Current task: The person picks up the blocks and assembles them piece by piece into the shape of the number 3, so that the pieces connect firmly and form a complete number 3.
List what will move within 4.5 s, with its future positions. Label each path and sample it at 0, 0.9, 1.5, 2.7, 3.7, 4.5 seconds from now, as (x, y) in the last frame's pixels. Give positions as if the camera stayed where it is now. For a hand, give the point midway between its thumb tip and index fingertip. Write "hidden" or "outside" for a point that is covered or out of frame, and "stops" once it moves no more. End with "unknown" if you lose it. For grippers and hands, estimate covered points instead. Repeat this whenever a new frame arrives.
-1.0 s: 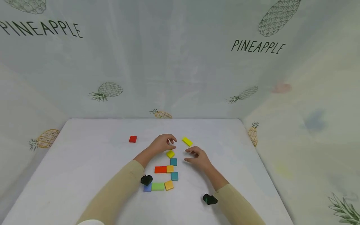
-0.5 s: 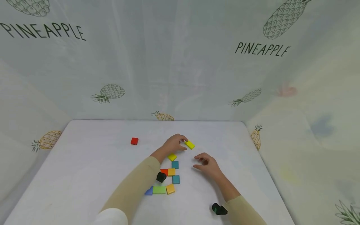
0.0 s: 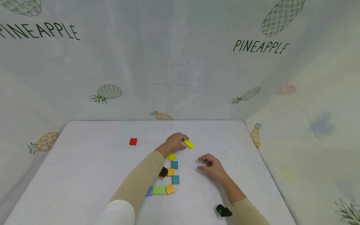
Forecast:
yellow rectangular block: (189, 144) (184, 145) (171, 145) (159, 154) stops
left hand: (188, 145) (182, 146) (168, 146) (156, 156) stops
right hand: (199, 165) (191, 162) (176, 160) (171, 166) stops

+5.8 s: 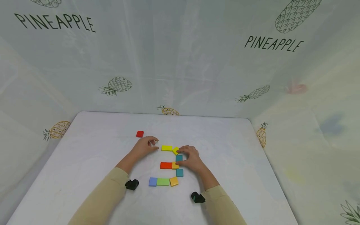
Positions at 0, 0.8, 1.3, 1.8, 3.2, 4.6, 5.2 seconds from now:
red square block: (140, 134) (140, 134) (141, 132) (140, 132) (152, 142) (158, 147) (158, 147)
left hand: (158, 146) (140, 140) (139, 135) (138, 135) (151, 145) (157, 148) (155, 148)

